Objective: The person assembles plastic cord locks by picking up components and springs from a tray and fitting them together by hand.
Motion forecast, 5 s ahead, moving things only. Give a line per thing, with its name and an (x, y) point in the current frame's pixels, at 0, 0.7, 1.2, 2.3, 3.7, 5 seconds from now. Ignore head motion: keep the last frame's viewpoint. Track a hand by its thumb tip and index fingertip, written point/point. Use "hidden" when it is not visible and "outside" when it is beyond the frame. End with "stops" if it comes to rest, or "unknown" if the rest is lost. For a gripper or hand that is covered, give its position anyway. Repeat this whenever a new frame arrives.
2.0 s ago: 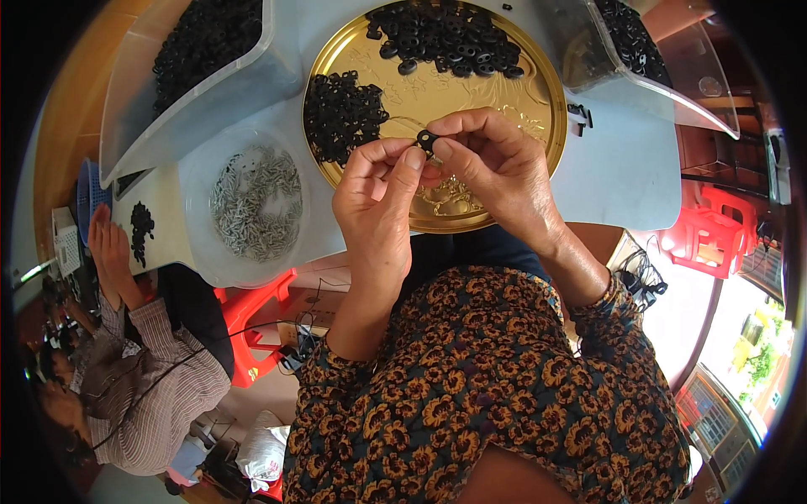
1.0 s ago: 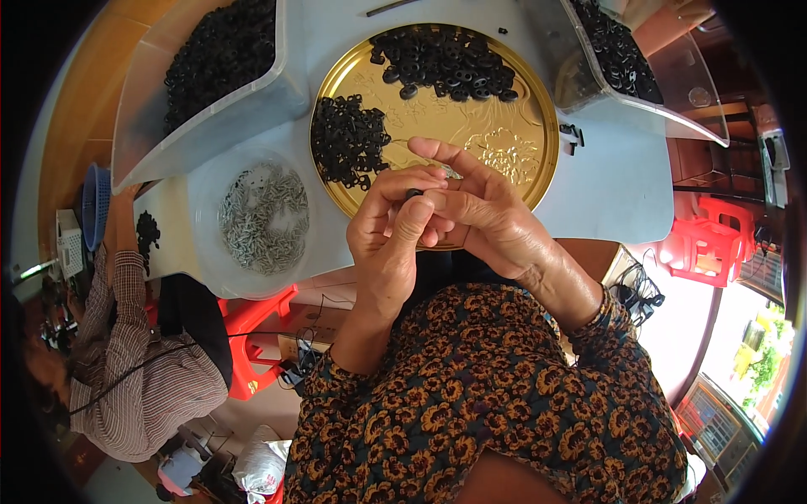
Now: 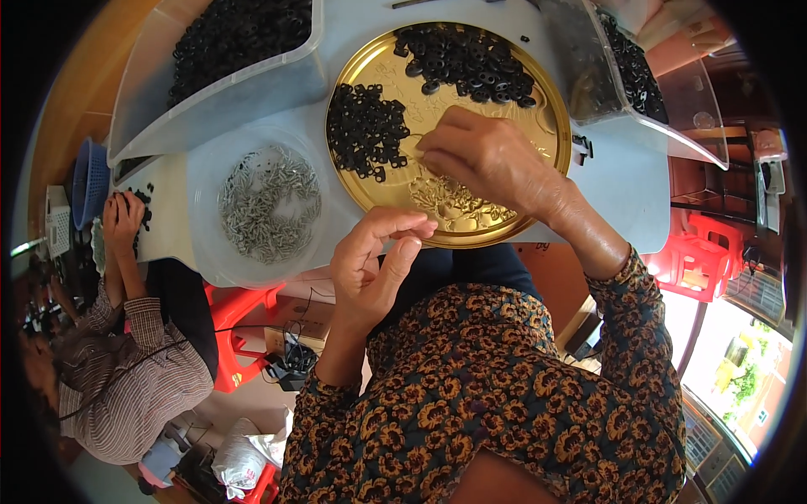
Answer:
black plastic cord lock plunger: hidden (419, 157) (434, 162) (468, 234) (406, 215) (399, 219)
left hand: (415, 240)/(420, 218) (406, 241)/(416, 218) (418, 194)/(413, 170) (457, 245)/(459, 226) (397, 218)/(395, 205) (388, 221)/(388, 209)
right hand: (440, 153)/(437, 143) (430, 163)/(436, 151) (449, 163)/(441, 167) (483, 245)/(480, 236) (467, 201)/(463, 184) (460, 182)/(458, 173)

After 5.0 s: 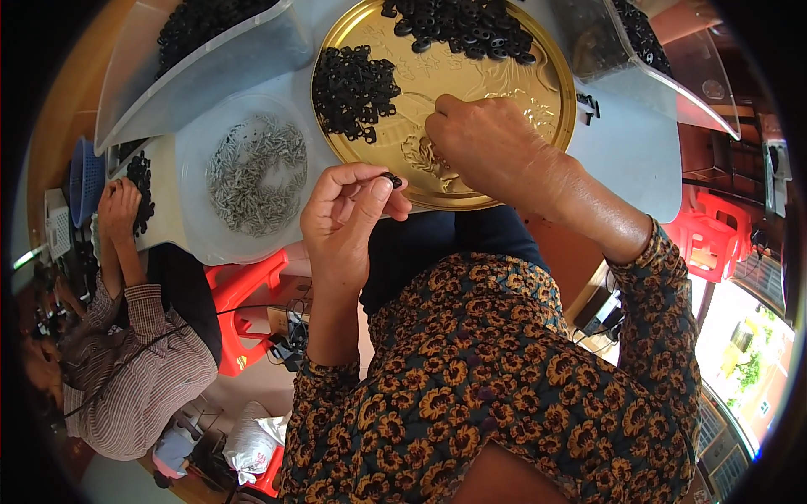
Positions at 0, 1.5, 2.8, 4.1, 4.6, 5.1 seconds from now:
black plastic cord lock plunger: (392, 180) (438, 218) (392, 165) (419, 144) (418, 143) (424, 147)
left hand: (379, 183)/(379, 170) (426, 225)/(425, 206) (384, 171)/(384, 156) (412, 151)/(408, 138) (413, 149)/(409, 137) (420, 151)/(418, 144)
right hand: (459, 143)/(456, 133) (465, 129)/(468, 126) (445, 110)/(441, 99) (444, 132)/(433, 101) (438, 136)/(431, 104) (442, 147)/(430, 106)

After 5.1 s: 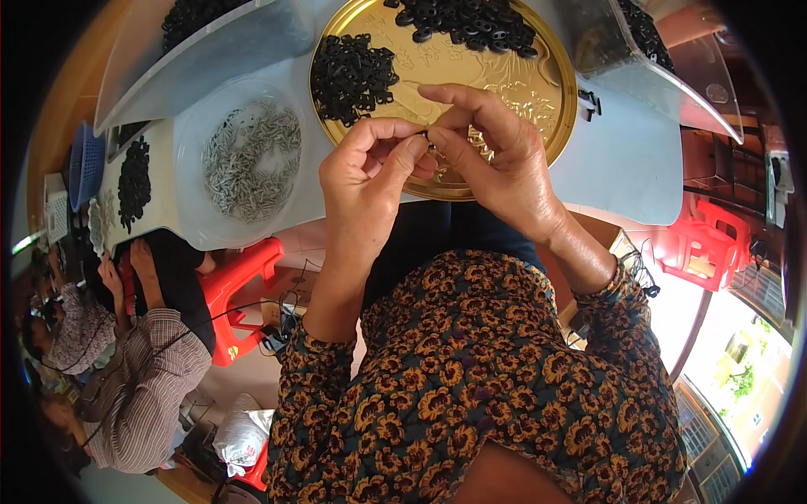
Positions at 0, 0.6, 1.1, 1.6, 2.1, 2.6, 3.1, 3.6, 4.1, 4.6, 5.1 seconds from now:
black plastic cord lock plunger: (424, 136) (423, 136) (427, 135) (438, 113) (439, 122) (458, 121) (447, 133) (423, 124) (421, 136) (415, 128) (427, 119)
small metal spring: (426, 126) (429, 126) (429, 126) hidden hidden hidden (452, 121) (434, 121) (432, 133) (425, 127) (441, 119)
black oval cord lock housing: hidden hidden hidden hidden hidden hidden hidden hidden hidden (444, 60) (447, 78)
left hand: (419, 140)/(418, 133) (416, 138)/(414, 129) (423, 138)/(419, 127) (430, 117)/(429, 108) (435, 129)/(432, 116) (454, 125)/(451, 113) (443, 139)/(440, 126) (427, 131)/(424, 121) (419, 142)/(418, 130) (412, 133)/(411, 118) (425, 126)/(420, 102)
right hand: (442, 137)/(431, 94) (443, 136)/(435, 112) (442, 134)/(434, 103) (460, 105)/(452, 85) (456, 118)/(450, 91) (479, 118)/(471, 97) (465, 132)/(454, 108) (453, 90)/(445, 87) (454, 70)/(447, 57) (446, 67)/(445, 56) (471, 76)/(455, 66)

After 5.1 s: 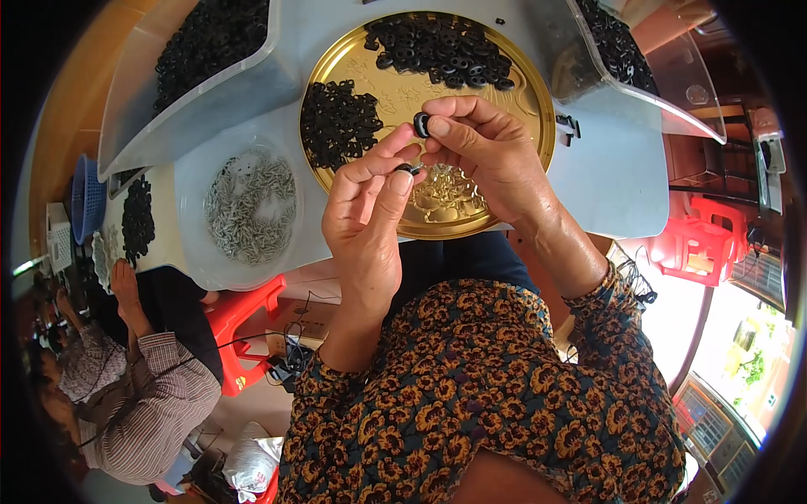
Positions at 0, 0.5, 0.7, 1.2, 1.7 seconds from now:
black oval cord lock housing: (422, 125) (420, 135) (421, 136) (425, 143) (422, 150)
right hand: (444, 121)/(429, 111) (436, 138)/(421, 118) (434, 141)/(422, 121) (447, 146)/(426, 131) (438, 156)/(424, 136)

